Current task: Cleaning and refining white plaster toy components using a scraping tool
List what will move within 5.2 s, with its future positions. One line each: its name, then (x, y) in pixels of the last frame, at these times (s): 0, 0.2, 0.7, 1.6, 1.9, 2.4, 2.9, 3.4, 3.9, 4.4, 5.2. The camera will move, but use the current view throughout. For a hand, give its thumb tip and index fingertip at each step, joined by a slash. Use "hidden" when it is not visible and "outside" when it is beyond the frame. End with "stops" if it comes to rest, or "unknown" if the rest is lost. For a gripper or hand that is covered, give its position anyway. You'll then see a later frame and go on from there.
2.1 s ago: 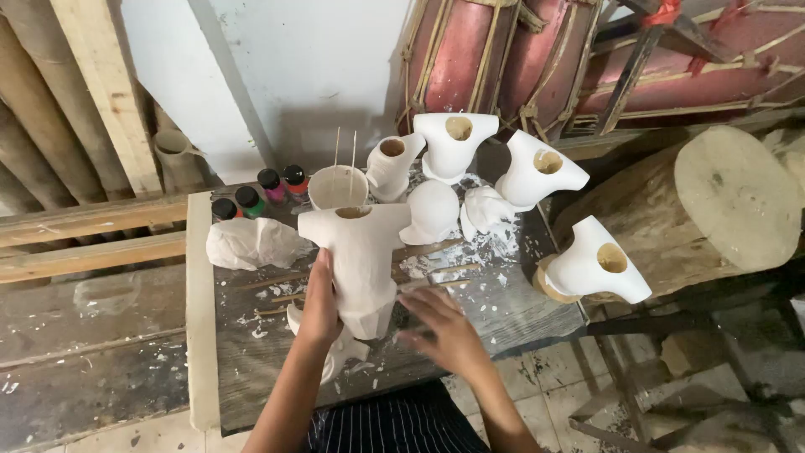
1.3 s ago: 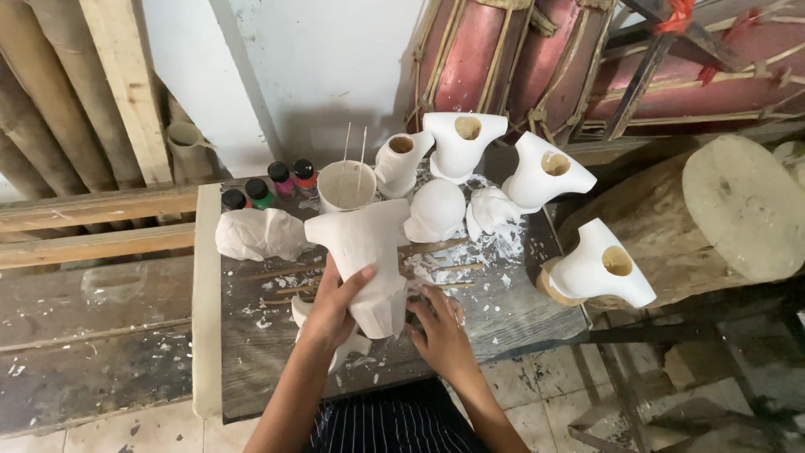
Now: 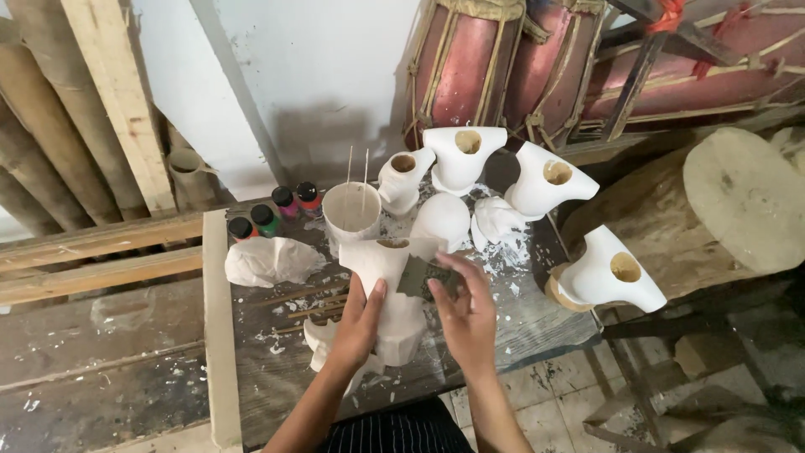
white plaster puppet torso: (392, 292) (388, 292) (404, 285) (407, 252) (402, 245) (400, 241) (388, 235) (392, 243) (388, 239) (380, 243) (388, 249)
dark sandpaper piece: (425, 278) (422, 275) (428, 256) (421, 216) (416, 219) (418, 203) (403, 235) (399, 207) (406, 228) (398, 237) (411, 211)
left hand: (381, 281)/(373, 254) (382, 261)/(359, 261) (407, 253)/(374, 243) (409, 235)/(392, 240) (390, 235)/(387, 247) (390, 218)/(388, 231) (367, 219)/(371, 227) (374, 227)/(379, 244) (361, 228)/(370, 244) (353, 229)/(352, 214) (356, 238)/(345, 221)
right hand: (430, 284)/(437, 257) (400, 304)/(413, 264) (437, 278)/(421, 260) (445, 237)/(419, 223) (441, 238)/(415, 225) (442, 230)/(415, 212) (418, 256)/(396, 246) (427, 230)/(401, 218) (421, 254)/(398, 242) (421, 258)/(395, 247) (433, 230)/(408, 217)

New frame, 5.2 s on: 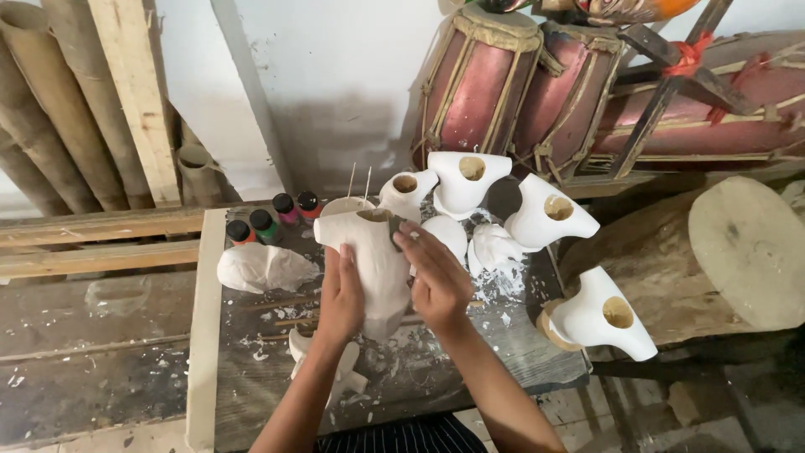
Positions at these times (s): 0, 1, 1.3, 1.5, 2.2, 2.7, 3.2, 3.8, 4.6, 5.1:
white plaster puppet torso: (377, 267) (384, 267) (387, 264) (393, 265) (393, 269) (393, 272) (381, 264) stops
dark sandpaper piece: (400, 234) (420, 228) (424, 228) (426, 230) (399, 242) (400, 243) (400, 258) (392, 251) (393, 248) (396, 235)
left hand: (345, 253)/(338, 233) (350, 242)/(369, 261) (357, 242)/(365, 262) (361, 245)/(373, 267) (374, 265)/(368, 231) (368, 265)/(369, 236) (353, 251)/(364, 237) (351, 256)/(362, 245) (344, 255)/(346, 234) (345, 256)/(343, 231)
right hand: (420, 255)/(397, 240) (440, 256)/(417, 238) (446, 252)/(421, 233) (444, 259)/(420, 239) (409, 272)/(383, 257) (407, 269)/(381, 259) (413, 286)/(389, 272) (408, 276)/(383, 260) (407, 272)/(386, 257) (416, 269)/(389, 251)

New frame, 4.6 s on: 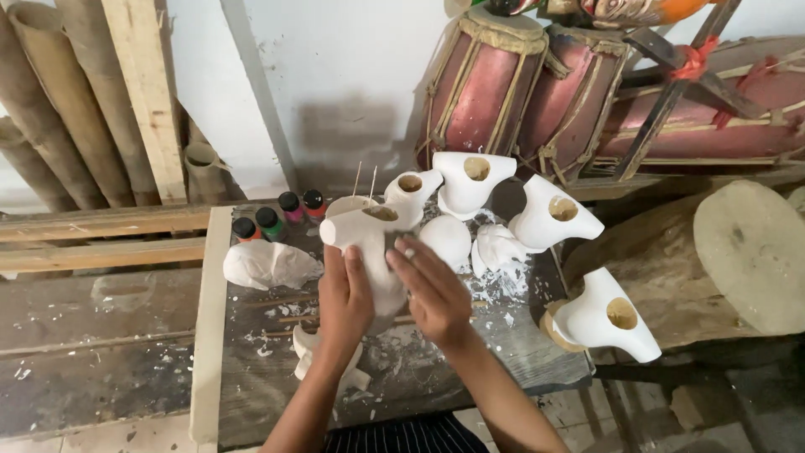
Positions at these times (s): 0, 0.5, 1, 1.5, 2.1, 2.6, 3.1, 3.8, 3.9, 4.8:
white plaster puppet torso: (375, 260) (380, 263) (381, 272) (383, 283) (391, 293) (397, 299) (406, 298) (403, 281) stops
dark sandpaper piece: (398, 247) (400, 233) (440, 246) (454, 254) (467, 270) (483, 276) (485, 261) (443, 271) (441, 270) (437, 256)
left hand: (349, 254)/(351, 233) (349, 255)/(347, 230) (337, 256)/(337, 239) (341, 255)/(338, 255) (413, 289)/(363, 252) (401, 288)/(363, 260) (397, 284)/(370, 262) (403, 285)/(376, 263) (404, 288)/(378, 268) (415, 290)/(388, 287)
right hand: (412, 271)/(390, 255) (421, 268)/(394, 249) (461, 250)/(457, 235) (473, 250)/(475, 240) (478, 264)/(474, 254) (488, 266)/(479, 255) (478, 255)/(473, 247) (454, 292)/(447, 270) (454, 294)/(447, 275) (458, 278)/(442, 259)

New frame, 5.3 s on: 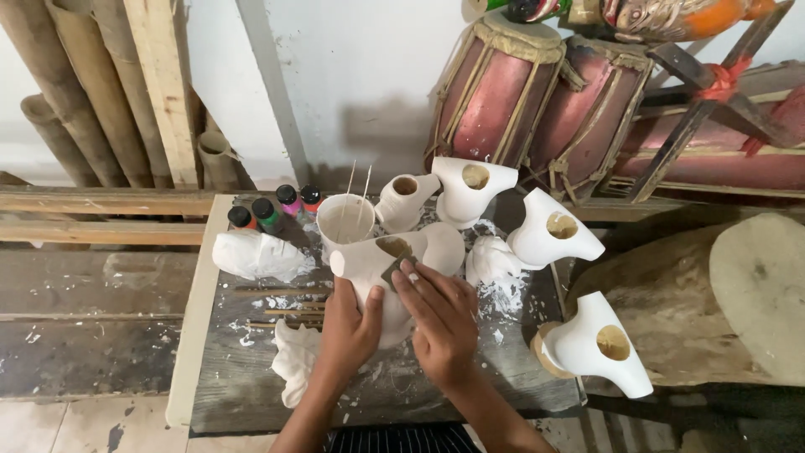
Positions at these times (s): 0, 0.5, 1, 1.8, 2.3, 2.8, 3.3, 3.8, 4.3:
white plaster puppet torso: (384, 283) (379, 283) (373, 278) (359, 274) (369, 275) (374, 285) (366, 279) (371, 269) (331, 263)
dark sandpaper piece: (398, 271) (393, 281) (393, 297) (385, 300) (399, 285) (385, 258) (357, 264) (484, 234) (435, 258)
left hand: (378, 287)/(367, 267) (365, 280)/(361, 265) (359, 274)/(354, 270) (337, 266)/(341, 280) (339, 267)/(348, 258) (365, 266)/(360, 281) (341, 258)/(353, 270) (341, 255)/(358, 238) (317, 256)/(314, 222)
right hand: (419, 296)/(398, 277) (414, 313)/(400, 293) (409, 315)/(397, 303) (398, 316)/(394, 302) (414, 306)/(409, 288) (413, 282)/(389, 263) (382, 292)/(363, 273) (501, 242)/(507, 220) (452, 265)/(460, 240)

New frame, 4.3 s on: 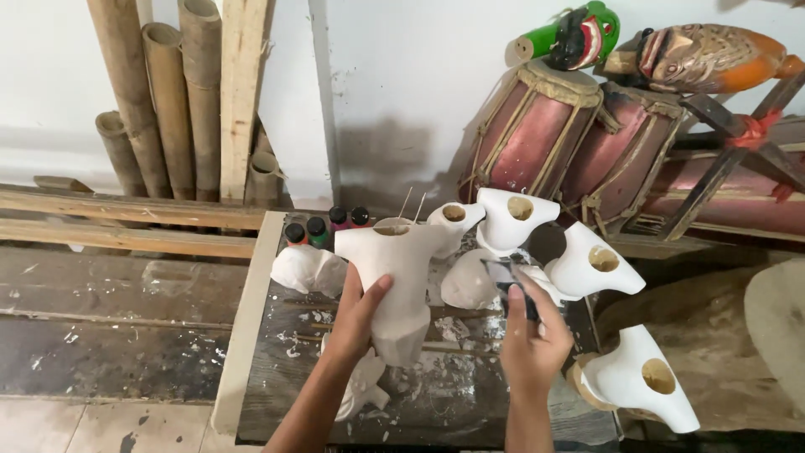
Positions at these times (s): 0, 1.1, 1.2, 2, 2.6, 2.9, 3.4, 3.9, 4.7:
white plaster puppet torso: (394, 284) (375, 281) (379, 285) (418, 314) (419, 304) (423, 299) (419, 292) (422, 288) (429, 286)
dark sandpaper piece: (509, 284) (501, 316) stops
gray plaster-caked sandpaper piece: (453, 330) (453, 330) (453, 330) (508, 329) (513, 328) (504, 324) (475, 334) (480, 314) (473, 307)
left hand: (387, 277)/(376, 245) (337, 273)/(379, 258) (356, 273)/(391, 258) (422, 337)/(401, 292) (429, 334)/(405, 292) (440, 322)/(414, 286) (429, 303)/(410, 276) (434, 307)/(419, 276) (435, 298)/(432, 282)
right hand: (514, 293)/(519, 269) (459, 339)/(473, 318) (454, 339)/(467, 330) (507, 339)/(513, 346) (515, 329)/(513, 313) (500, 332)/(512, 327) (480, 349)/(475, 331) (473, 340)/(473, 325) (464, 331)/(470, 315)

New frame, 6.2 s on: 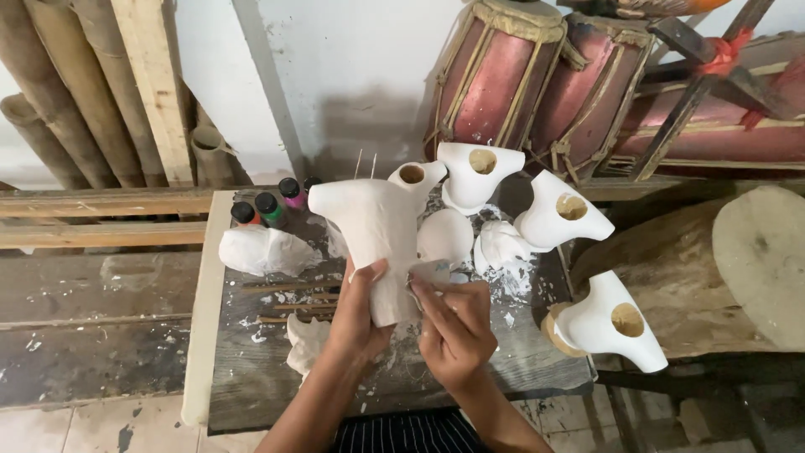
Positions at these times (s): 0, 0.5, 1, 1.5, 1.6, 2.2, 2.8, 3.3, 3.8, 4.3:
white plaster puppet torso: (379, 244) (373, 236) (381, 241) (373, 235) (370, 237) (373, 250) (391, 254) stops
gray plaster-caked sandpaper piece: (429, 276) (425, 293) (433, 266) (424, 285) (425, 289) (492, 286) (486, 298) (504, 296) (433, 301) (432, 279)
left hand: (382, 264)/(373, 230) (373, 256)/(378, 233) (382, 261)/(377, 226) (376, 255)/(378, 229) (374, 256)/(374, 231) (365, 278)/(375, 247) (330, 243)/(419, 265) (391, 285)/(414, 245) (392, 271)/(380, 235) (402, 259)/(388, 229)
right hand: (421, 298)/(419, 282) (414, 319)/(413, 304) (430, 288)/(430, 277) (417, 314)/(414, 297) (424, 311)/(417, 298) (486, 276)/(482, 260) (494, 295)/(497, 272) (500, 306)/(497, 301) (434, 311)/(443, 324) (430, 287)/(431, 301)

